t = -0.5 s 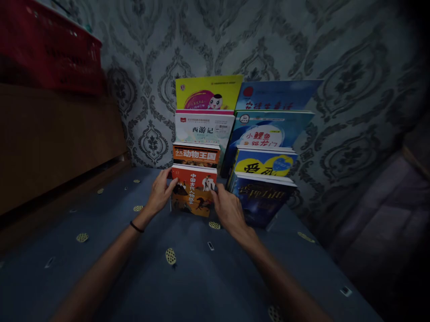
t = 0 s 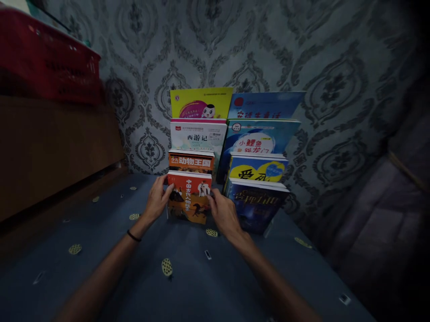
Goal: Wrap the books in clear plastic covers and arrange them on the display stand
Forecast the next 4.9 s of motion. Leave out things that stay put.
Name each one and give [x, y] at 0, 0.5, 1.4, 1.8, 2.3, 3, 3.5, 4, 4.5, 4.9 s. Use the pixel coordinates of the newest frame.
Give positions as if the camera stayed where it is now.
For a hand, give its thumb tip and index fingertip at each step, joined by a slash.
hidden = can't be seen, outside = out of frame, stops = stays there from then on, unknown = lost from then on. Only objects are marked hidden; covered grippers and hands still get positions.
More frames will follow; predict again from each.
left hand: [172, 183]/[171, 175] [174, 177]/[172, 167] [176, 183]/[183, 172] [176, 178]/[182, 174] [172, 173]/[174, 171] [170, 183]/[167, 187] [171, 183]/[168, 192] stops
right hand: [210, 197]/[206, 195] [210, 195]/[205, 191] [206, 193]/[204, 179] [207, 183]/[197, 173] [206, 183]/[195, 175] [206, 183]/[197, 176] [205, 183]/[196, 176] [204, 182]/[195, 175] [207, 195]/[201, 172] [204, 196]/[202, 172]

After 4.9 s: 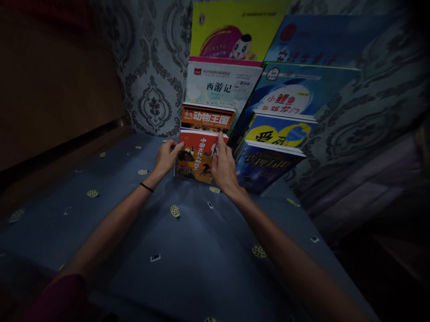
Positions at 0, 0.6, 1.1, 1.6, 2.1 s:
left hand: [181, 143]/[178, 151] [180, 143]/[178, 149] [181, 141]/[183, 138] stops
right hand: [215, 156]/[218, 130] [215, 157]/[220, 130] [213, 158]/[222, 139] stops

